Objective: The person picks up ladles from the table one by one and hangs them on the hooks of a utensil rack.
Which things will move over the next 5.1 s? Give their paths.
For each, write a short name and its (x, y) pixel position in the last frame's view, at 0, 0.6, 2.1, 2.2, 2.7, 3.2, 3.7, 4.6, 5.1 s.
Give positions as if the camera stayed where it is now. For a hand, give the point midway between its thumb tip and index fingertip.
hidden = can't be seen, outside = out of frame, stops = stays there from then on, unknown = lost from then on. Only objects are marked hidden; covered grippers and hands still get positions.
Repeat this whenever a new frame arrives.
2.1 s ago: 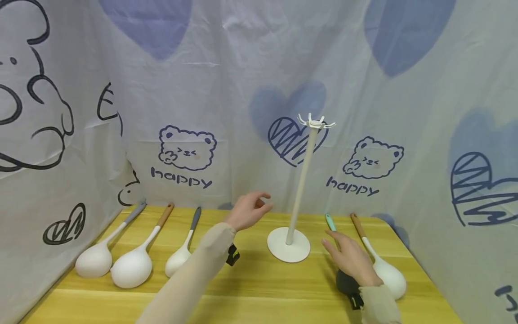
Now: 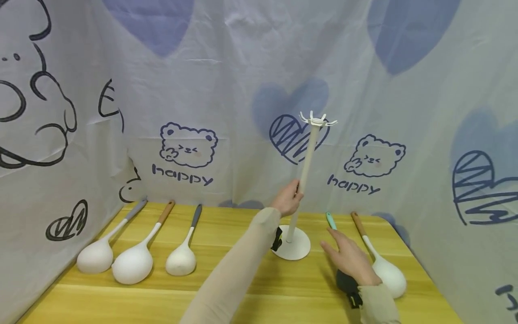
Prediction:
white utensil rack with hooks: (303, 181) (295, 181) (271, 190) (270, 191) stops
left hand: (299, 190) (294, 189) (272, 200) (270, 201) (267, 201) (270, 202) (266, 201) (250, 205) (235, 216)
right hand: (319, 230) (310, 232) (287, 234) (286, 235) (281, 235) (281, 235) (279, 229) (281, 221) (281, 223)

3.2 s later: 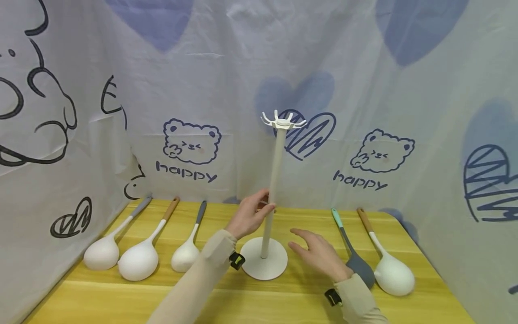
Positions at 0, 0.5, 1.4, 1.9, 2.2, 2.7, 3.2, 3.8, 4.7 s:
left hand: (274, 199) (270, 198) (254, 202) (240, 214) (226, 212) (209, 219) (199, 231) (198, 232) (194, 230)
right hand: (286, 232) (284, 227) (286, 218) (286, 220) (287, 222) (289, 226) (288, 230) (286, 232) (287, 227)

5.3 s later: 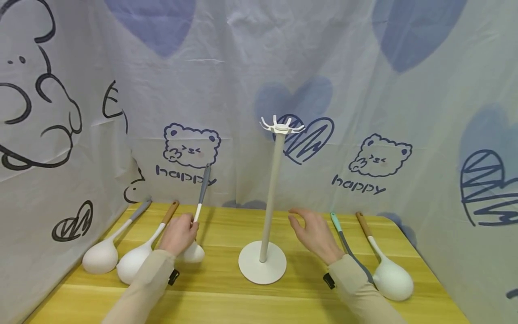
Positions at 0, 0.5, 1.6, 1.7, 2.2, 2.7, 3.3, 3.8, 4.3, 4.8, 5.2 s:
small cream ladle with dark gray handle: (196, 220) (204, 203) (220, 190) (223, 190) (234, 188) (238, 179) (240, 170) (244, 166) (247, 161) (247, 155) (249, 153)
left hand: (198, 221) (206, 207) (222, 192) (224, 191) (235, 192) (238, 184) (240, 174) (242, 170) (245, 164) (245, 158) (246, 157)
right hand: (286, 212) (290, 200) (294, 183) (296, 177) (301, 143) (290, 132) (284, 131) stops

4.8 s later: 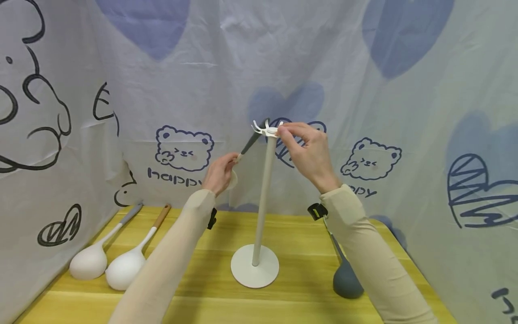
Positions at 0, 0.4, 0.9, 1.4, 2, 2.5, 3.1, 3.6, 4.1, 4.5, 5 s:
small cream ladle with dark gray handle: (240, 157) (242, 156) (241, 155) (248, 162) (253, 170) (252, 174) (256, 179) (258, 181) stops
left hand: (238, 160) (239, 159) (238, 159) (246, 167) (251, 175) (253, 179) (255, 187) (257, 192) (257, 193) (255, 191) (251, 192)

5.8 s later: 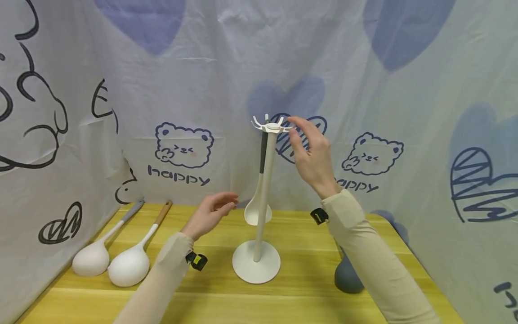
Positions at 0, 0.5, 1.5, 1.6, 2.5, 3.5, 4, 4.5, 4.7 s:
left hand: (237, 199) (224, 202) (205, 209) (205, 209) (187, 218) (158, 225) (153, 232) (152, 243) (152, 243)
right hand: (287, 126) (298, 136) (300, 191) (300, 194) (299, 215) (297, 230) unknown

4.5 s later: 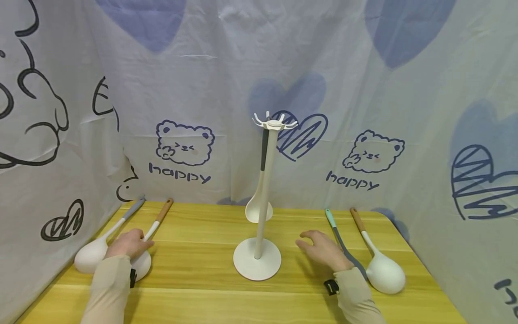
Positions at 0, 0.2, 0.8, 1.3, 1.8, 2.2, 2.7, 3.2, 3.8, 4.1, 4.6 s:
white ladle with wooden handle: (147, 237) (148, 237) (146, 233) (139, 221) (139, 211) (143, 204) (151, 197) (161, 192) (180, 188) (187, 187) (192, 187)
left hand: (153, 240) (153, 240) (150, 238) (144, 228) (143, 221) (148, 216) (155, 210) (166, 205) (181, 202) (188, 201) (194, 200)
right hand: (295, 235) (295, 235) (295, 235) (295, 235) (294, 235) (292, 234) (291, 227) (288, 217) (288, 203) (288, 197) (289, 188)

